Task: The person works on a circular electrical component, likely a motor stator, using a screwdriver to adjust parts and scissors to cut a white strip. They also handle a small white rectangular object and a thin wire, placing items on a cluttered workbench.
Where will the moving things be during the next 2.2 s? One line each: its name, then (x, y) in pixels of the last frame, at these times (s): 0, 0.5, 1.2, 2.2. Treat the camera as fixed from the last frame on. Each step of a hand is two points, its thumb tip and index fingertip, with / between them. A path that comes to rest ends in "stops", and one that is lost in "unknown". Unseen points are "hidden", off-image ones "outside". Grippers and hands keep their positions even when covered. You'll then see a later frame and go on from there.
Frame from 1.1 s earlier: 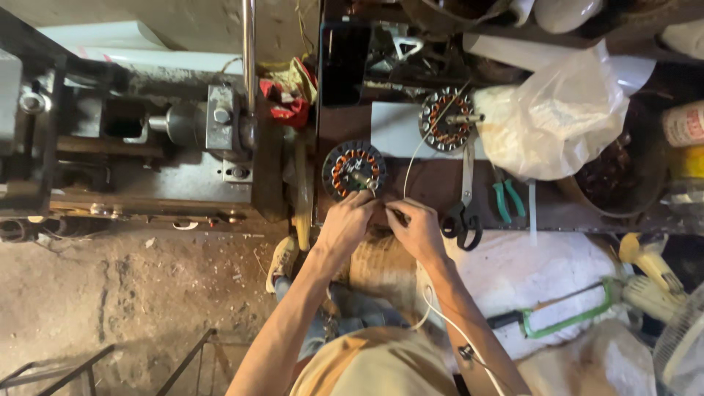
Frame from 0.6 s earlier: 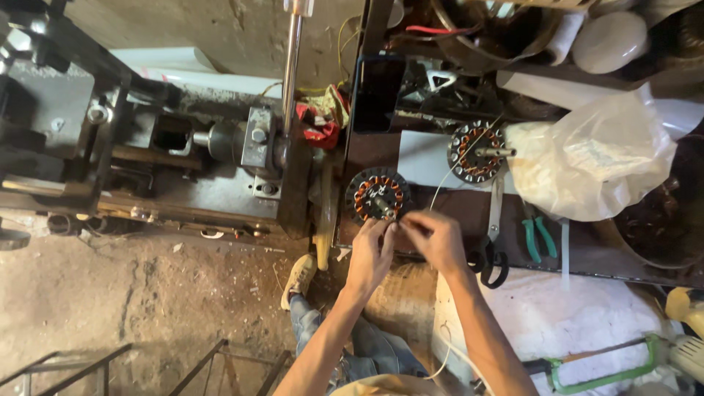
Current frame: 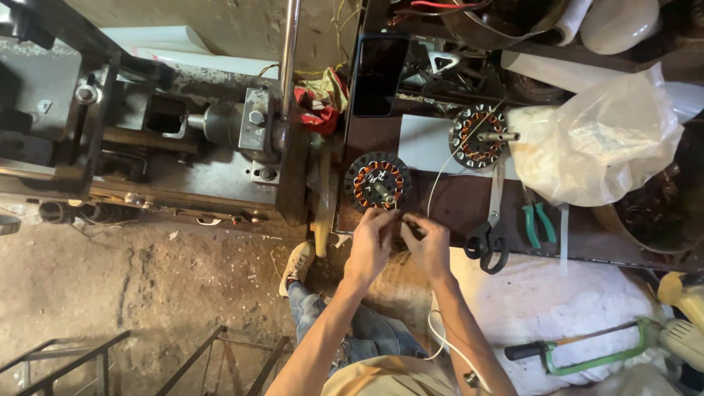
black-handled scissors: (493, 221) (497, 209) (435, 272) (441, 268)
left hand: (388, 226)/(396, 210) (400, 218)/(398, 207) stops
right hand: (402, 224)/(405, 213) (481, 242)/(501, 223) (427, 316)/(435, 275) (461, 291)/(428, 261)

